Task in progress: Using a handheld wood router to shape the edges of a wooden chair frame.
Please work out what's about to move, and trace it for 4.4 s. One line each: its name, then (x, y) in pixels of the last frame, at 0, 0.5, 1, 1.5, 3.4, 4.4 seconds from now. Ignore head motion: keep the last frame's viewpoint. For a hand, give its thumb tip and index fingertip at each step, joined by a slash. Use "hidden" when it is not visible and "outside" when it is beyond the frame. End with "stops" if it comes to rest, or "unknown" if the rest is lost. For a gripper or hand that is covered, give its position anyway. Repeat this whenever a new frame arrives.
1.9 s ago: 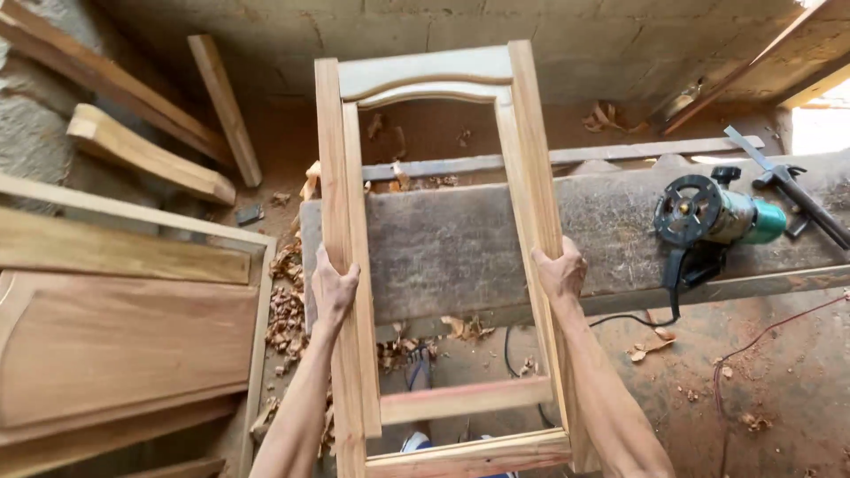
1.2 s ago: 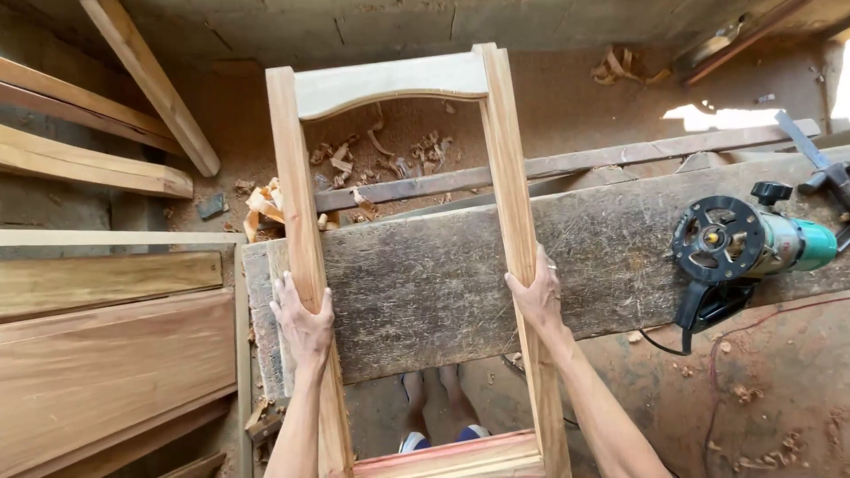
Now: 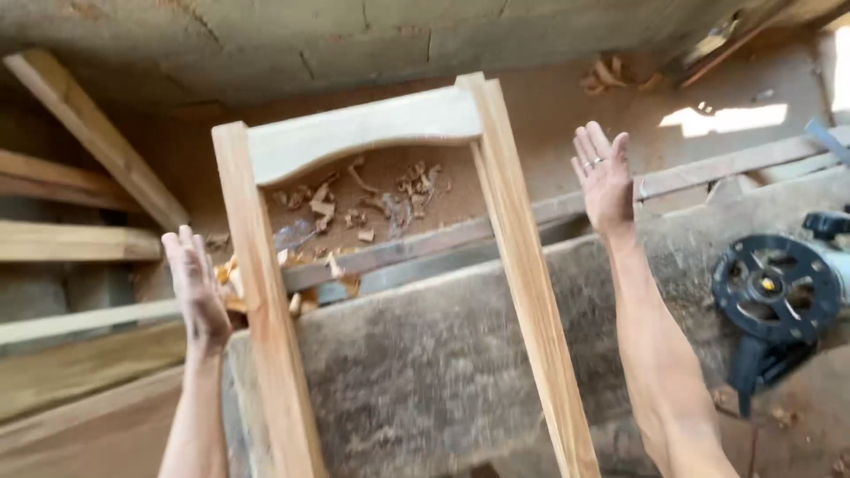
wooden frame with arched pale top rail: (279, 372) (285, 368) (286, 391) (303, 441) outside (305, 376)
wooden frame with arched pale top rail: (301, 365) (309, 366) (317, 366) (319, 431) outside (322, 374)
left hand: (210, 252)/(197, 235) (284, 222)/(229, 187) (274, 288)/(231, 264) (307, 354)/(253, 337) (339, 449)/(323, 439) (357, 472)/(310, 461)
right hand: (614, 152)/(584, 135) (502, 162)/(504, 131) (496, 242)/(535, 203) (524, 315)/(563, 282) (515, 356)/(530, 350) (547, 396)/(585, 355)

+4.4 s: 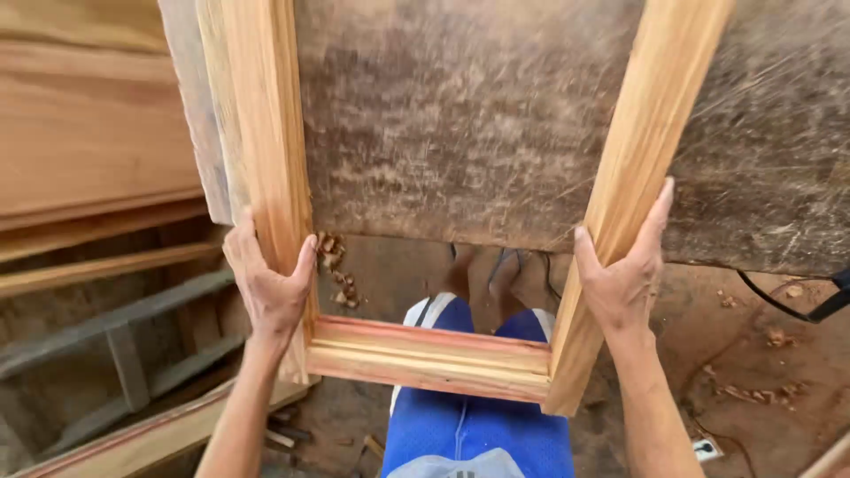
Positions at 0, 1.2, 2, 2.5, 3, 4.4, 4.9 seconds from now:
wooden frame with arched pale top rail: (266, 80) (257, 46) (249, 75) stops
wooden frame with arched pale top rail: (292, 86) (304, 53) (307, 76) stops
teal and grey wood router: outside outside outside outside (660, 301) (329, 66) (336, 187)
left hand: (317, 224)/(256, 189) (304, 217)/(252, 199) (823, 83)/(849, 12) outside (765, 161)/(796, 63) outside (216, 269)/(196, 242)
right hand: (590, 223)/(689, 182) (598, 228)/(696, 176) outside unknown

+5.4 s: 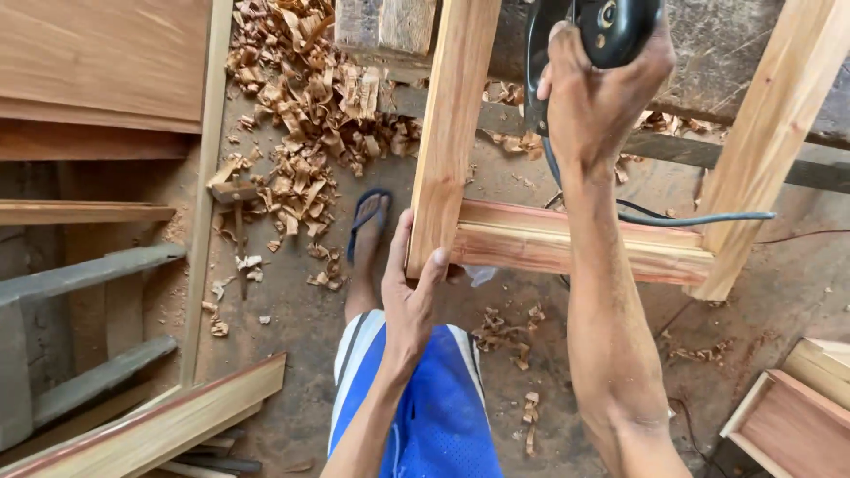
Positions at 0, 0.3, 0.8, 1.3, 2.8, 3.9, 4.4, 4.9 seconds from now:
wooden frame with arched pale top rail: (458, 80) (458, 89) (448, 143) (447, 183) (444, 135) (465, 92) (472, 84) (474, 84)
wooden frame with arched pale top rail: (518, 212) (511, 215) (487, 216) hidden hidden hidden hidden hidden
teal and grey wood router: (598, 33) (578, 53) (554, 65) (548, 113) (546, 175) (535, 210) (524, 217) (519, 228)
left hand: (439, 247)/(412, 206) (456, 243)/(409, 207) (449, 242)/(407, 208) (443, 238)/(402, 205) (444, 269)/(382, 200) (444, 268)/(370, 211) stops
right hand: (569, 16)/outside (551, 58)/(575, 29) (523, 154)/(545, 128) (507, 231)/(525, 202) (493, 296)/(525, 275) (504, 317)/(536, 296) (500, 327)/(530, 310) (494, 335)/(521, 316)

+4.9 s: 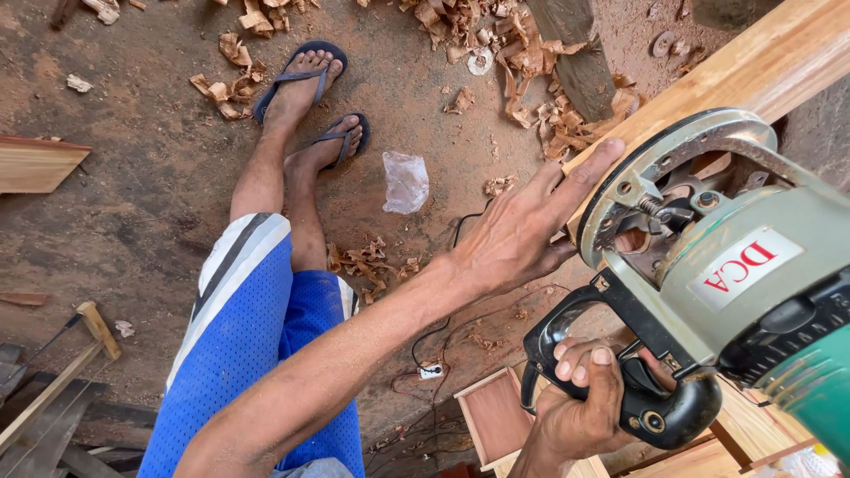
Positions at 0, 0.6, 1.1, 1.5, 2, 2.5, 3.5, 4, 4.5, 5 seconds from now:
wooden frame with arched pale top rail: (737, 73) (765, 60) (767, 43) (575, 162) (618, 115) (679, 65) outside outside outside outside
wooden frame with arched pale top rail: hidden hidden hidden (758, 318) (776, 328) (764, 325) outside stops
teal and grey wood router: (744, 279) (760, 276) (782, 244) outside outside outside outside outside outside outside
left hand: (570, 245)/(612, 143) (563, 256)/(613, 149) (582, 254)/(624, 161) (586, 249)/(604, 158) (583, 251)/(598, 159) (592, 248)/(581, 152) (727, 121)/outside (679, 126)/(747, 16) (695, 123)/(757, 26) (736, 126)/(809, 12)
right hand: (601, 352)/(645, 351) (611, 340)/(653, 342) (641, 312)/(669, 315) (705, 282)/(726, 284) (776, 237)/(810, 232) outside outside outside outside outside

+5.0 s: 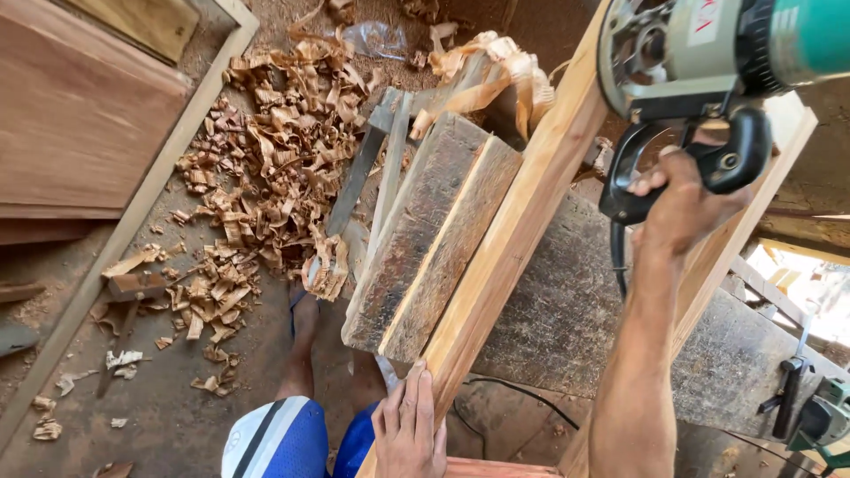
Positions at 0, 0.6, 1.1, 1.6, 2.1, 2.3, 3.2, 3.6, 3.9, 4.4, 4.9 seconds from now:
wooden frame with arched pale top rail: (518, 232) (518, 227) (518, 226) (520, 228) (515, 226) (513, 213) (594, 282) stops
teal and grey wood router: (730, 53) (730, 31) (737, 17) (747, 8) (759, 24) (723, 119) (703, 434) (694, 445) (699, 425) (715, 397) (687, 350)
left hand: (439, 421)/(420, 375) (438, 421)/(421, 373) (439, 417)/(422, 374) (440, 417)/(422, 374) (434, 414)/(420, 374) (421, 393)/(413, 370) (737, 352)/(703, 336) (749, 372)/(721, 384) (751, 352)/(724, 365) (773, 325)/(742, 331) (667, 432)/(643, 407)
right hand: (666, 155)/(697, 134) (689, 119)/(709, 104) (690, 110)/(716, 93) (692, 108)/(724, 88) (673, 144)/(705, 124) (628, 235)/(651, 216) outside outside/(679, 471) (672, 461)/(687, 449) (675, 441)/(689, 428) (678, 411)/(687, 410)

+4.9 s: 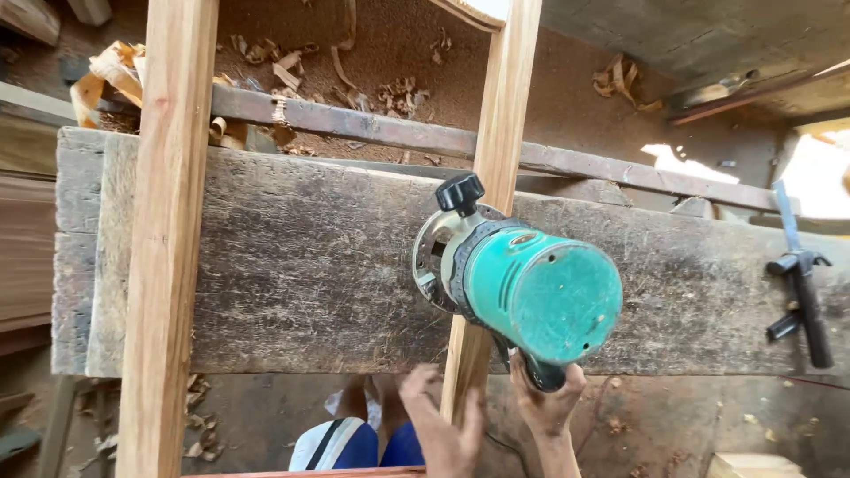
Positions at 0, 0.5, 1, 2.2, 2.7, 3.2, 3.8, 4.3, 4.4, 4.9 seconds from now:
wooden frame with arched pale top rail: (162, 246) (155, 225) (154, 240) (173, 233) (170, 224) (170, 230) (162, 232) (162, 237) (163, 237) (184, 199)
teal and grey wood router: (511, 279) (531, 185) (551, 70) (527, 6) outside outside outside (549, 37) (552, 63) (547, 169)
left hand: (464, 383)/(424, 360) (490, 364)/(446, 311) (493, 363)/(449, 306) (498, 362)/(456, 303) (496, 362)/(457, 302) (499, 365)/(462, 305) (495, 363)/(459, 304) (494, 365)/(462, 307) (491, 361)/(465, 311) (471, 332)/(470, 315)
right hand: (515, 356)/(526, 352) (515, 266)/(527, 261) (532, 180)/(544, 163) (549, 94)/(563, 78) (550, 84)/(562, 72) (550, 83)/(560, 67) (540, 101)/(553, 79) (533, 160)/(547, 141) (533, 180)/(544, 161) (527, 260)/(534, 253)

